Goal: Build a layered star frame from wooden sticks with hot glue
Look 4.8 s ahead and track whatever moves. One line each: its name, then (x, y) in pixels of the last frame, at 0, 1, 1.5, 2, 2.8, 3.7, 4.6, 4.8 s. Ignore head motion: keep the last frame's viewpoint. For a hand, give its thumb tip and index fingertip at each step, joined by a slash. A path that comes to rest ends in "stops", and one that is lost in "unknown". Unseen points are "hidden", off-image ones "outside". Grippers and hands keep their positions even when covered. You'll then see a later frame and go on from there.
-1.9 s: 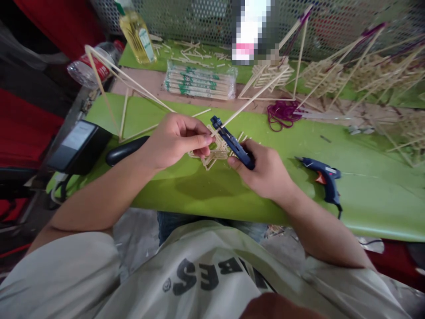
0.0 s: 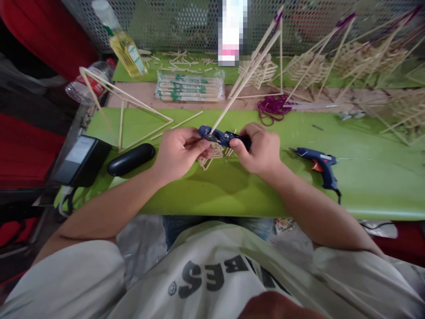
blue cutting pliers: (224, 138) (235, 138) (253, 120) (248, 124) (245, 128) (245, 129) (242, 132) (242, 132)
thin wooden stick: (239, 89) (219, 104) (195, 108) (195, 122) (189, 120) (190, 129) (206, 124) (210, 105)
left hand: (220, 141)/(211, 142) (210, 135)/(202, 139) (207, 135)/(193, 138) (198, 142)/(192, 127) (199, 145)/(198, 145) (197, 147)/(188, 145) (197, 145)/(191, 147) (198, 137)/(192, 143)
right hand: (228, 138)/(239, 143) (242, 148)/(247, 133) (251, 135)/(260, 125) (248, 136)/(254, 127) (246, 140)/(253, 129) (246, 141)/(252, 130) (243, 143)/(250, 133) (241, 144)/(248, 136)

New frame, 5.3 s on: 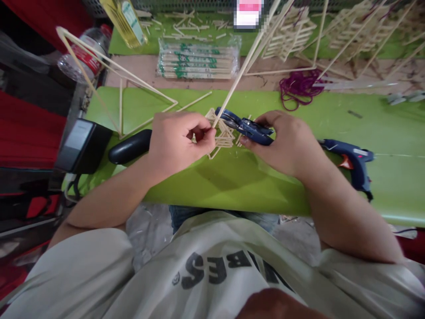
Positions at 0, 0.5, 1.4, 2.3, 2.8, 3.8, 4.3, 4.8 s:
blue cutting pliers: (244, 127) (242, 128) (239, 132) (225, 132) (228, 129) (293, 77) (292, 85) (304, 111)
thin wooden stick: (237, 82) (245, 85) (244, 81) (228, 73) (230, 80) (232, 93) (245, 128) (257, 120)
left hand: (209, 131)/(207, 138) (211, 136)/(211, 138) (220, 143)/(210, 137) (215, 111)/(216, 126) unknown
right hand: (245, 139)/(251, 128) (242, 143)/(257, 140) (245, 147)/(260, 142) (232, 142)/(241, 136) (223, 136)/(242, 134) (252, 109)/(255, 123) (239, 118)/(243, 130) (240, 132)/(242, 136)

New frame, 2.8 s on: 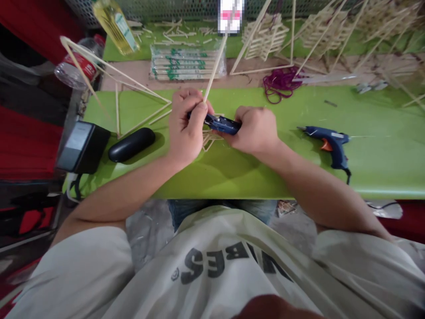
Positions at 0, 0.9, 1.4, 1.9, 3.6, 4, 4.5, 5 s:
blue cutting pliers: (219, 123) (268, 71) (268, 78) (277, 97) (296, 120) (252, 154) (295, 75) (277, 85)
thin wooden stick: (215, 77) (219, 88) (233, 118) (242, 109) (260, 103) (233, 127) (240, 159) (217, 125)
right hand: (215, 129)/(233, 127) (237, 101)/(242, 114) (227, 110)/(232, 121) (228, 119)/(230, 125) (233, 131)/(239, 116) (226, 161)/(222, 139) (266, 108)/(268, 67) (254, 111)/(264, 83)

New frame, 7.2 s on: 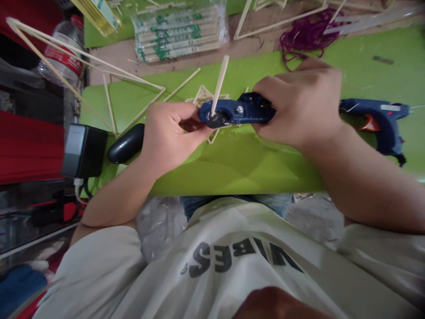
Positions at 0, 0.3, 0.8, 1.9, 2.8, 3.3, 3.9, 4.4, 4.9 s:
blue cutting pliers: (240, 111) (240, 111) (238, 111) (231, 109) (216, 103) (218, 94) (230, 82) (314, 15) (311, 47)
thin wooden stick: (218, 93) (219, 93) (218, 93) (219, 85) (207, 70) (199, 60) (188, 54) (211, 107) (230, 118)
left hand: (221, 124)/(206, 132) (219, 126)/(203, 133) (212, 126)/(198, 136) (227, 127)/(206, 128) unknown
right hand: (263, 112)/(255, 105) (261, 112)/(255, 107) (255, 111)/(254, 107) (240, 98)/(252, 108) (218, 90)/(238, 106) (221, 79)/(240, 97) (235, 83)/(250, 74) outside/(257, 65) outside/(267, 43)

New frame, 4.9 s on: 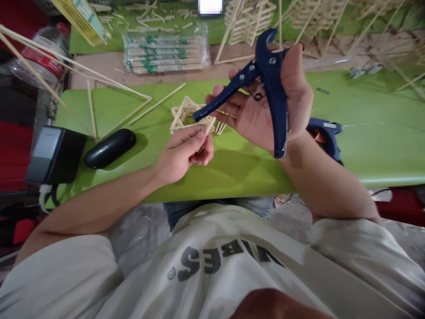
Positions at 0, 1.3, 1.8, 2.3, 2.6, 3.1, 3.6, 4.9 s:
blue cutting pliers: (264, 80) (262, 82) (262, 83) (262, 84) (266, 84) (279, 94) (233, 106) (233, 97)
thin wooden stick: (209, 128) (217, 153) (214, 150) (216, 153) (208, 143) (207, 143) (210, 145) (205, 135)
left hand: (210, 132)/(209, 151) (221, 158)/(227, 148) (217, 155)/(227, 141) (222, 156)/(226, 155) (221, 146)/(214, 148) (223, 150)/(219, 150) (226, 156)/(222, 149) (220, 141)/(221, 138)
right hand: (321, 14)/(234, 74) outside/(219, 79) (245, 5)/(242, 75) outside/(245, 77) (286, 63)/(247, 81) (242, 99)/(261, 95) (210, 146)/(217, 135) (218, 133)/(219, 94)

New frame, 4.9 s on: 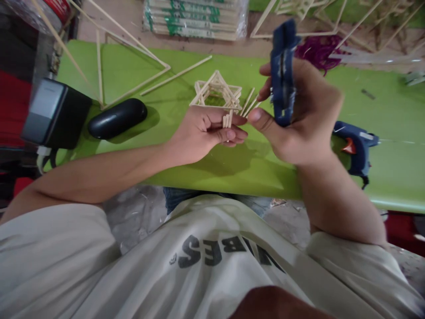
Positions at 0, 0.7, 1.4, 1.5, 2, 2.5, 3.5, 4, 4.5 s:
blue cutting pliers: (284, 75) (257, 100) (244, 112) (244, 111) (242, 113) (243, 114) (243, 115) (248, 96) (243, 104)
thin wooden stick: (227, 121) (219, 106) (224, 111) (224, 110) (223, 110) (223, 113) (223, 111) (215, 112) (217, 105)
left hand: (245, 131)/(244, 127) (239, 115)/(236, 113) (233, 123)/(226, 128) (231, 124)/(225, 127) (228, 124)/(231, 110) (229, 125)/(231, 116) (230, 131)/(238, 122) (270, 116)/(259, 107) (230, 123)/(228, 121)

